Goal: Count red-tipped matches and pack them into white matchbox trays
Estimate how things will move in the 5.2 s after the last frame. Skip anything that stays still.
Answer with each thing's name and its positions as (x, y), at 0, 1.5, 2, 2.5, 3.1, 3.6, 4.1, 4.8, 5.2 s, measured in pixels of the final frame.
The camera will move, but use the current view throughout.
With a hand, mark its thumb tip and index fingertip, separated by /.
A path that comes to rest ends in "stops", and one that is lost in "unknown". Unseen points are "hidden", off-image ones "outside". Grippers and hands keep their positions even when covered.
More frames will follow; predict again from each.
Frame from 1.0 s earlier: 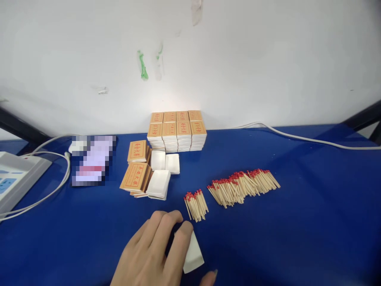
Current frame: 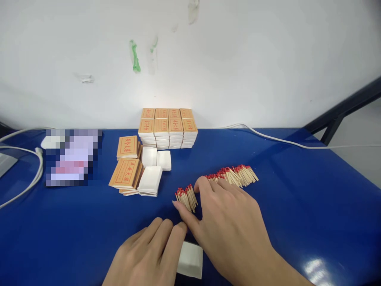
white matchbox tray: (189, 260) (195, 247) (195, 247) (195, 247) (195, 247) (195, 247) (195, 239) stops
small bunch of red-tipped matches: (188, 198) (187, 199) (189, 198) (189, 199) (189, 198) (193, 195) (194, 240) (193, 232) (193, 231)
left hand: (184, 255)/(182, 243) (170, 255)/(174, 249) (180, 267)/(174, 242) (184, 232)/(179, 213) (182, 235)/(182, 210) (195, 267)/(183, 222) (179, 241)/(180, 230) (180, 240)/(179, 235) (181, 241)/(179, 237)
right hand: (183, 197)/(199, 203) (183, 199)/(197, 199) (191, 195)/(196, 202) (191, 198)/(197, 204) (194, 195)/(197, 205) (196, 192)/(200, 199) (199, 237)/(201, 235) (202, 228)/(202, 239) (204, 224)/(208, 236)

